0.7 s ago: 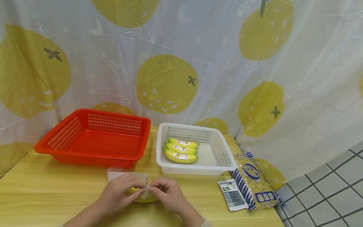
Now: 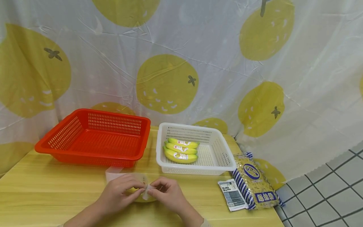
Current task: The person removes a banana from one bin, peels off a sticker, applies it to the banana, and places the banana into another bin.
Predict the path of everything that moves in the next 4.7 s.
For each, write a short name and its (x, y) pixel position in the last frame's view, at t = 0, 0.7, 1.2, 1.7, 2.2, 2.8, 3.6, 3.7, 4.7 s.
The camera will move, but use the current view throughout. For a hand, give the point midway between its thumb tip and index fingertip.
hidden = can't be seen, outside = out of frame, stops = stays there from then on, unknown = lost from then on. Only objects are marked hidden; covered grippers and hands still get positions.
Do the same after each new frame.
translucent sticker backing strip: (132, 176) (133, 176) (134, 175) (137, 174) (143, 174) (151, 180) stops
small printed sticker: (145, 187) (144, 183) (144, 182) (145, 177) (146, 183) (152, 182) (144, 191) (144, 194) (144, 196)
right hand: (144, 191) (147, 188) (149, 185) (153, 182) (163, 176) (155, 178) (143, 191) (143, 192) (143, 194)

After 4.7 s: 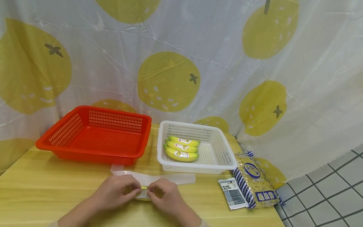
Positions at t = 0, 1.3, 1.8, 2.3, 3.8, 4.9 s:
yellow banana: (144, 194) (144, 193) (145, 193) (144, 194) (179, 186) hidden
small printed sticker: (145, 194) (145, 192) (145, 192) (144, 193) (186, 187) hidden
left hand: (135, 193) (138, 191) (138, 195) (140, 195) (158, 162) unknown
right hand: (144, 192) (145, 190) (143, 195) (143, 195) (185, 192) unknown

